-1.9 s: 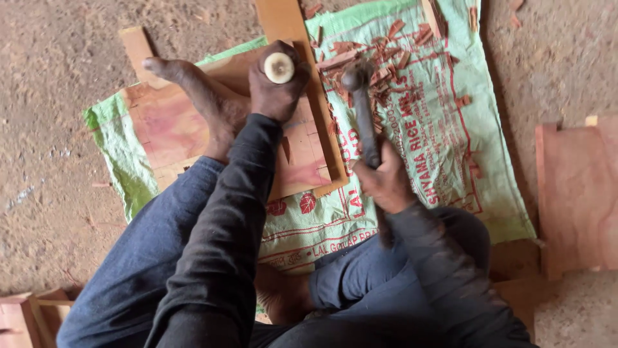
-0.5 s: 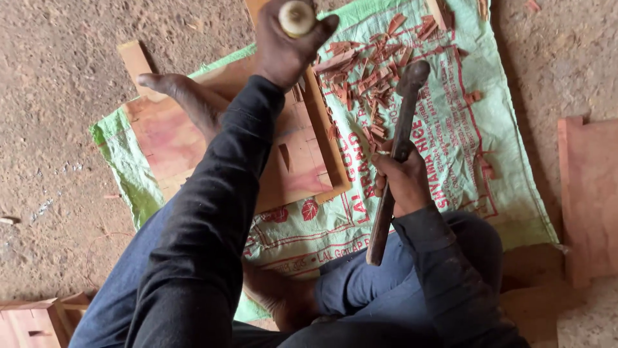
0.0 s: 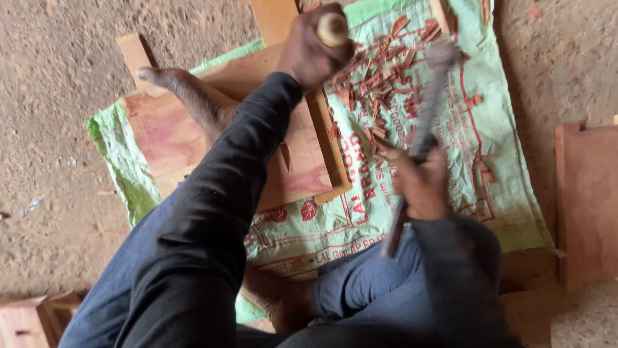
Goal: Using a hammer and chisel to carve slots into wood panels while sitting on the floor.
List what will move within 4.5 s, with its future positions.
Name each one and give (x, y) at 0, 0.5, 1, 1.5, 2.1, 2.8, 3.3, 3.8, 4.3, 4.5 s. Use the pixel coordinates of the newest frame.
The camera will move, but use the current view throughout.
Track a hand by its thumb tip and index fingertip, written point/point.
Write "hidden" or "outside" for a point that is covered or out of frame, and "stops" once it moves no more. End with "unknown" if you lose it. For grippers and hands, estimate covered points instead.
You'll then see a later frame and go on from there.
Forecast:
chisel with pale wooden handle: (331, 31) (326, 57) (316, 14) (334, 11) (284, 35) (308, 24) (301, 20) (265, 6) (248, 44) (248, 59)
dark metal-headed hammer: (421, 145) (377, 106) (407, 150) (535, 99) (405, 143) (411, 146) (551, 95) (398, 146) (403, 167) (400, 167)
left hand: (357, 55)/(345, 32) (344, 68)/(341, 42) (339, 27)/(327, 11) (349, 26)/(339, 21) (314, 46)/(297, 32) (339, 31)/(325, 28) (330, 32)/(320, 25) (318, 16)/(305, 6) (284, 37)/(265, 30) (286, 43)/(269, 52)
right hand: (399, 151)/(411, 140) (371, 141)/(386, 125) (381, 161)/(393, 150) (473, 98)/(480, 86) (384, 151)/(396, 142) (386, 154)/(397, 142) (389, 112)/(410, 79) (373, 159)/(383, 143) (380, 171)/(389, 160) (377, 171)/(387, 158)

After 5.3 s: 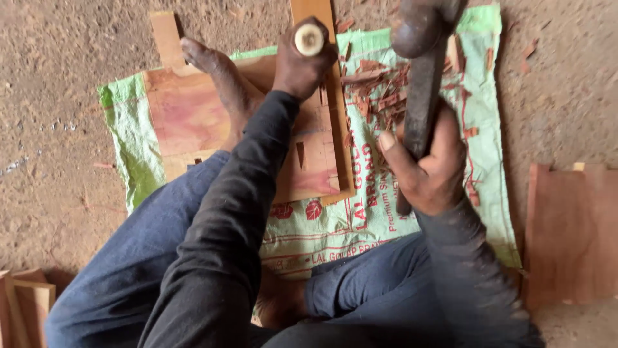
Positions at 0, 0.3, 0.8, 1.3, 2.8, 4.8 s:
chisel with pale wooden handle: (309, 41) (301, 49) (300, 67) (274, 63) (271, 56) (291, 27)
dark metal-headed hammer: (421, 111) (365, 77) (352, 90) (397, 184) (396, 184) (400, 174)
left hand: (333, 51)/(323, 48) (327, 56)/(323, 43) (323, 67)/(314, 51) (307, 63)/(293, 61) (300, 47)/(291, 49) (313, 29)/(309, 31)
right hand: (383, 137)/(407, 114) (377, 107)/(389, 82) (364, 120)/(376, 102) (374, 188)/(386, 177) (373, 184)/(382, 172) (379, 176)/(388, 168)

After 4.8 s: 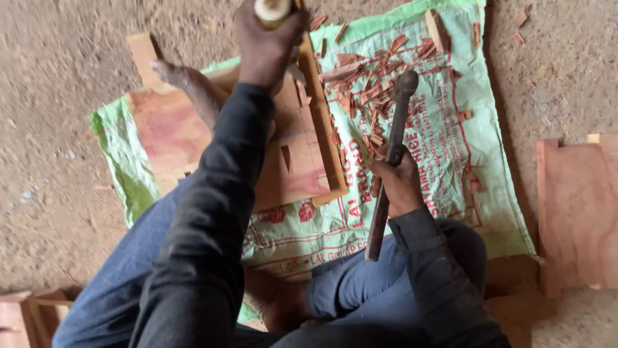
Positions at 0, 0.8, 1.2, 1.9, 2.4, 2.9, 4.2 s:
chisel with pale wooden handle: (273, 12) (301, 17) (316, 15) (315, 23) (321, 16) (322, 17) (295, 12)
dark metal-headed hammer: (393, 159) (399, 160) (399, 160) (396, 156) (394, 158) (393, 159) (393, 133)
left hand: (296, 12)/(292, 14) (338, 16)/(327, 8) (345, 14)/(340, 17) (344, 28)/(329, 17) (345, 23)/(333, 14) (345, 26)/(334, 15) (322, 16)/(314, 9)
right hand: (372, 162)/(381, 155) (376, 163)/(386, 155) (375, 163)/(386, 154) (374, 162)/(384, 151) (372, 163)/(383, 152) (371, 164)/(381, 153) (373, 152)/(384, 136)

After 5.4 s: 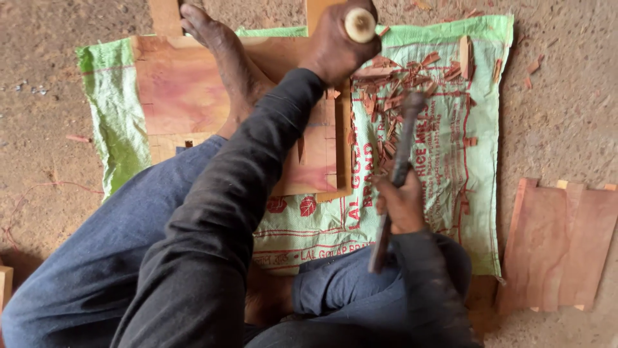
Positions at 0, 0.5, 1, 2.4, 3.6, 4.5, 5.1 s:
chisel with pale wooden handle: (359, 26) (363, 35) (355, 24) (369, 40) (360, 60) (321, 53) (338, 27)
dark metal-headed hammer: (399, 176) (459, 97) (391, 190) (524, 175) (391, 173) (382, 99) (397, 180)
left hand: (382, 40)/(370, 28) (378, 52)/(367, 42) (377, 26)/(363, 29) (378, 58)/(376, 43) (378, 72)/(366, 61) (349, 67)/(341, 38) (371, 40)/(357, 23)
right hand: (377, 177)/(389, 166) (394, 125)/(406, 110) (372, 189)/(380, 178) (492, 149)/(502, 147) (371, 174)/(380, 168) (391, 130)/(399, 107) (378, 181)/(387, 174)

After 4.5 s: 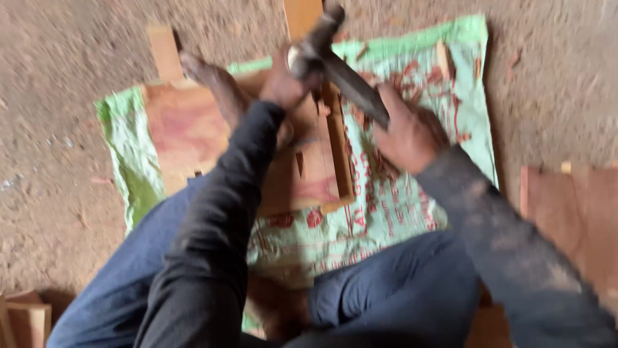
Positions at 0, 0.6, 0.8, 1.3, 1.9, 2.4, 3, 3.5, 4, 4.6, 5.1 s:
chisel with pale wooden handle: (294, 60) (292, 36) (286, 63) (295, 81) (304, 83) (310, 81) (316, 79) (297, 50) (303, 75) (311, 75) hidden
dark metal-headed hammer: (359, 94) (397, 170) (392, 168) (393, 168) (400, 147) (355, 114) (368, 123) (390, 177) (391, 171) (385, 166) (358, 124)
left hand: (324, 68)/(310, 42) (327, 42)/(311, 28) (322, 59)/(304, 60) (328, 79)/(314, 80) (330, 84)/(318, 84) (332, 95)/(327, 71) (339, 103)/(335, 76) (324, 52)/(311, 57) (332, 77)/(320, 80) (336, 78)/(324, 80) (334, 104)/(329, 89)
right hand: (374, 123)/(378, 99) (377, 174)/(386, 166) (375, 170)/(382, 163) (374, 170)/(380, 160) (378, 163)/(390, 147) (369, 140)/(382, 126) (375, 153)/(387, 134) (371, 182)/(378, 174) (373, 173)/(381, 166) (370, 177)/(376, 163) (380, 138)/(390, 118)

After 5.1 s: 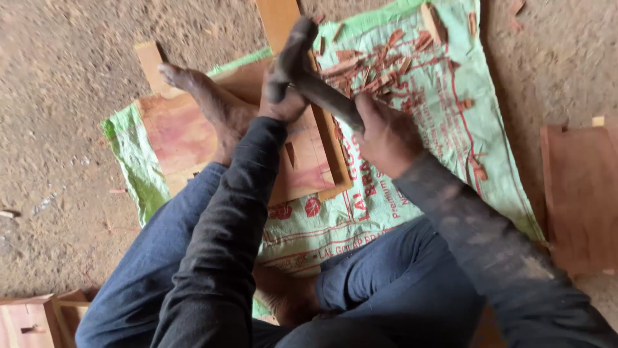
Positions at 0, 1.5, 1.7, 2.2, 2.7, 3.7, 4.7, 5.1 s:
chisel with pale wooden handle: hidden (277, 166) (277, 169) (276, 167) (268, 114) (289, 17) (295, 26) (295, 16)
dark metal-headed hammer: (333, 102) (362, 178) (362, 178) (362, 178) (362, 178) (402, 150) (393, 153) (393, 154)
left hand: (314, 83)/(306, 68) (225, 151)/(236, 156) (228, 152)/(238, 159) (231, 145)/(239, 147) (223, 113)/(229, 100) (323, 24)/(308, 23) (326, 28)/(313, 25) (324, 18)/(309, 16)
right hand: (360, 113)/(366, 91) (481, 228)/(468, 247) (464, 195)/(455, 188) (460, 188)/(442, 168) (446, 225)/(458, 213) (386, 147)/(392, 119) (384, 140)/(382, 125) (384, 144)/(384, 126)

